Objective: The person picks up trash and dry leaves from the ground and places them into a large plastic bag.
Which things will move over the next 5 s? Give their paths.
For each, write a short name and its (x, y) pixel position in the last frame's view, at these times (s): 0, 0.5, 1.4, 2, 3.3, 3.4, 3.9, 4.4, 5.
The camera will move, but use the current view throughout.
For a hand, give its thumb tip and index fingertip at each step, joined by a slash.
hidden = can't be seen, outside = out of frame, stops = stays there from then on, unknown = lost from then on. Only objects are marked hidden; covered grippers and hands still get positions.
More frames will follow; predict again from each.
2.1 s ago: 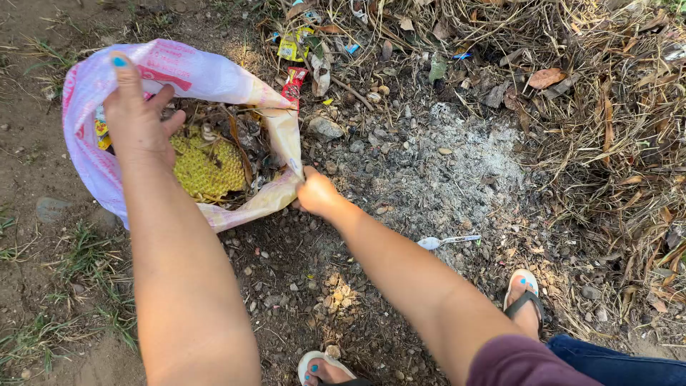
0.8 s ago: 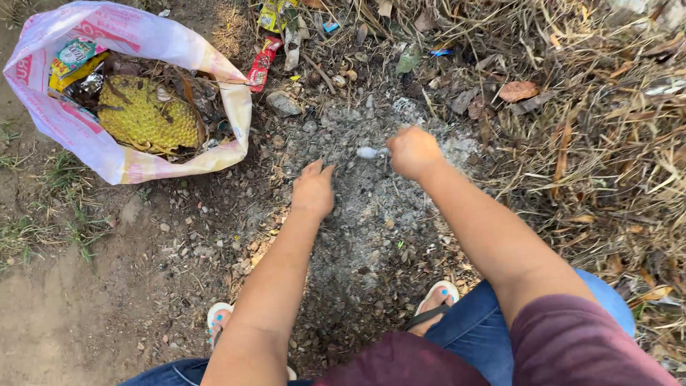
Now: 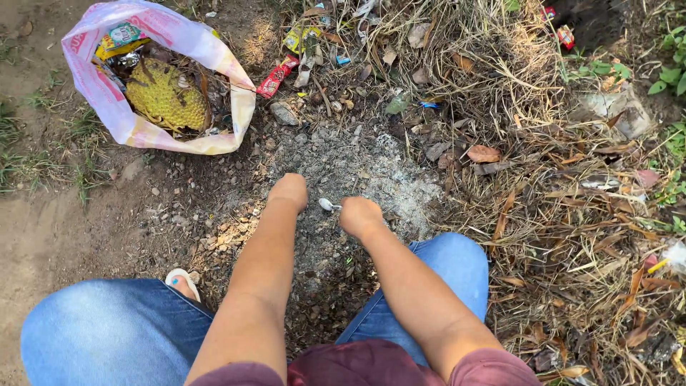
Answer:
white plastic spoon: (333, 207) (341, 172) (367, 142) (336, 133) (344, 131) (343, 131) (344, 134) stops
handful of small tan seeds: (342, 105) (342, 105) (342, 105) (342, 105) (342, 105) (342, 105) (328, 113) (318, 124) (307, 128)
left hand: (296, 193)/(297, 189) (316, 161)/(319, 157) (350, 146)/(354, 115) (306, 148)/(305, 132) (328, 113)/(330, 102) (327, 112)/(329, 98) (326, 105)/(333, 108) (326, 112)/(331, 112) (316, 115)/(322, 114)
right hand: (349, 215)/(345, 212) (349, 181)/(350, 181) (371, 150)/(378, 145) (339, 136)/(345, 133) (343, 127)/(351, 128) (344, 124)/(351, 125) (329, 119)/(335, 116) (356, 114)/(359, 107) (338, 112)/(344, 108)

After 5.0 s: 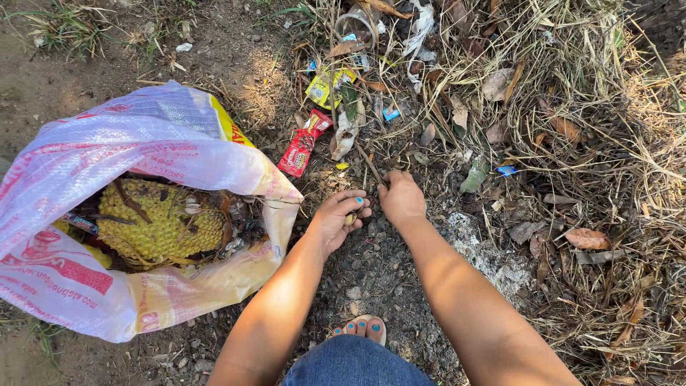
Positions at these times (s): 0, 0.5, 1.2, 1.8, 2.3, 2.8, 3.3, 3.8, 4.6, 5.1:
long crooked wooden stick: (359, 150) (335, 113) (335, 94) (193, 119) (165, 144) (156, 217) (210, 218) (231, 224) (239, 172) (185, 117)
handful of small tan seeds: (350, 219) (348, 233) (327, 230) hidden hidden hidden hidden (212, 255) stops
left hand: (360, 201)/(363, 194) (356, 215)/(358, 216) (328, 213)/(333, 201) (181, 237)/(176, 214) (169, 231)/(163, 195) (176, 228)/(177, 219) (239, 225)/(218, 228) (264, 226)/(247, 227) (282, 233)/(271, 208) (277, 219)/(283, 205)
right hand: (381, 186)/(387, 178) (376, 189)/(379, 181) (344, 216)/(335, 219) (235, 271)/(222, 264) (287, 253)/(278, 247) (301, 238)/(303, 227) (317, 230)/(327, 221) (334, 218)/(336, 195) (360, 207)/(359, 206) (314, 241)/(304, 233)

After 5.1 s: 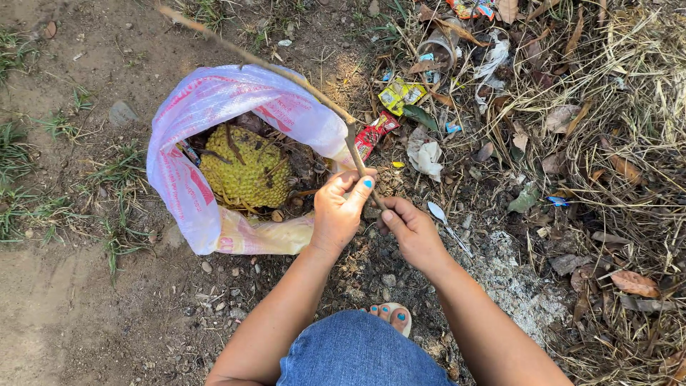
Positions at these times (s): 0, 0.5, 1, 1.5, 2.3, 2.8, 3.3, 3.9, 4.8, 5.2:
long crooked wooden stick: (305, 86) (113, 281) hidden hidden (12, 317) stops
crumpled white paper: (424, 154) (424, 154) (424, 154) (409, 208) (309, 181) (320, 180) (323, 189) stops
red snack wrapper: (374, 134) (374, 134) (374, 134) (374, 134) (374, 134) (374, 134) (378, 138) (296, 185) (319, 152) (317, 157)
left hand: (368, 180)/(371, 173) (385, 206)/(389, 199) (407, 203)/(412, 191) (397, 198)/(404, 193) (314, 184)/(302, 182) (325, 202)/(324, 185) (265, 220)/(244, 214) (258, 177)/(254, 156) (326, 160)/(292, 121) (310, 112)/(297, 98)
right hand: (386, 214)/(377, 206) (286, 256)/(270, 213) (429, 202)/(440, 175) (435, 200)/(428, 196) (394, 192)/(390, 181) (379, 174)/(378, 176) (353, 183)/(360, 157) (331, 225)/(330, 217) (335, 155)/(350, 119) (347, 160)/(356, 158)

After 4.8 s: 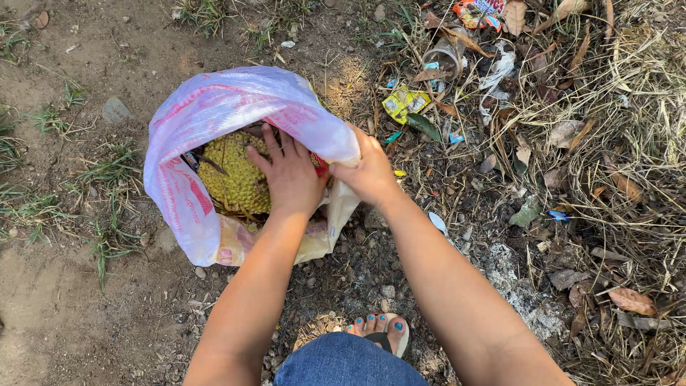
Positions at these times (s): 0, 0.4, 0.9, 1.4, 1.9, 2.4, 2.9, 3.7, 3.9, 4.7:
white woven plastic sack with pink print: (253, 166) (240, 161) (253, 166) (258, 169) (264, 170) (265, 171) (270, 178) (256, 187) (261, 178) (261, 177)
red snack wrapper: (319, 164) (316, 170) (312, 177) (315, 174) (320, 181) stops
left hand: (326, 168)/(293, 128) (311, 118)/(299, 103) (323, 190)/(303, 142) (304, 165)/(301, 125) (303, 161)/(298, 123) (278, 270)/(276, 231) (230, 246)/(229, 233) (167, 270)/(154, 271) (251, 244)/(244, 242) (389, 247)/(383, 243)
right hand: (335, 164)/(351, 128) (347, 171)/(357, 169) (344, 217)/(341, 190) (356, 243)/(365, 208) (344, 235)/(339, 235) (345, 184)/(363, 144) (362, 199)/(392, 161) (284, 288)/(271, 238) (286, 276)/(272, 246) (398, 194)/(394, 189)

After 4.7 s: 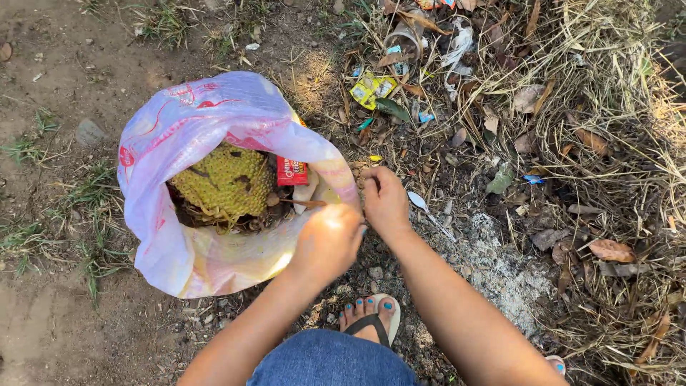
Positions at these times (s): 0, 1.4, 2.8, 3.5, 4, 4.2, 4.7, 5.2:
white plastic spoon: (429, 213) (423, 221) (445, 204) stops
sprig of green leaves: (501, 179) (501, 179) (475, 171) (439, 179) (438, 179) (431, 178) (424, 174) (410, 160)
left hand: (360, 229)/(354, 226) (400, 165)/(396, 164) (433, 190)/(437, 195) (428, 208)/(435, 208) (420, 190)/(425, 199) (414, 178)/(420, 187) (431, 187)/(430, 190) (417, 173)/(416, 176)
right hand: (367, 178)/(363, 173) (423, 226)/(430, 225) (437, 222)/(452, 196) (443, 196)/(447, 201) (435, 210)/(440, 183) (437, 213)/(439, 186) (437, 209)/(431, 199) (432, 205)/(434, 200)

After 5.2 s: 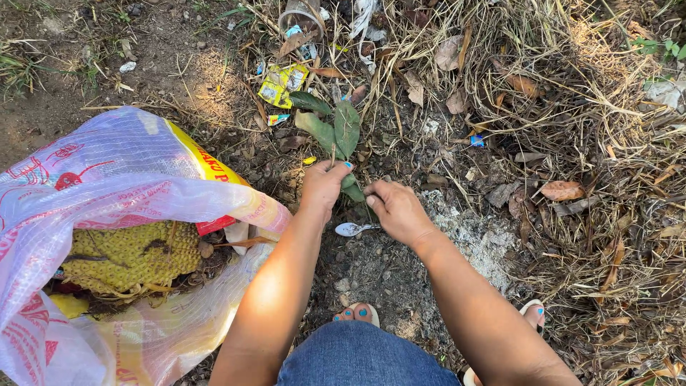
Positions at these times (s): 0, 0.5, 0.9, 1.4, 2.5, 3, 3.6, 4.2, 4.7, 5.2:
sprig of green leaves: (341, 148) (332, 162) (329, 157) (337, 165) (368, 172) (372, 164) (307, 190) (208, 260) (110, 261) (172, 254)
left hand: (347, 167)/(348, 169) (343, 157)/(348, 159) (335, 158)/(340, 160) (344, 163)/(347, 167) (341, 159)/(347, 163) (369, 192)/(369, 200) (295, 233)/(298, 242) (149, 279)/(166, 272) (123, 269)/(88, 255) (298, 222)/(293, 197)
right hand: (370, 200)/(370, 194) (362, 192)/(362, 192) (367, 194)/(364, 204) (354, 187)/(350, 197) (365, 182)/(363, 177) (368, 183)/(365, 182) (299, 206)/(295, 216) (233, 268)/(239, 248) (160, 275)/(127, 231) (305, 221)/(302, 212)

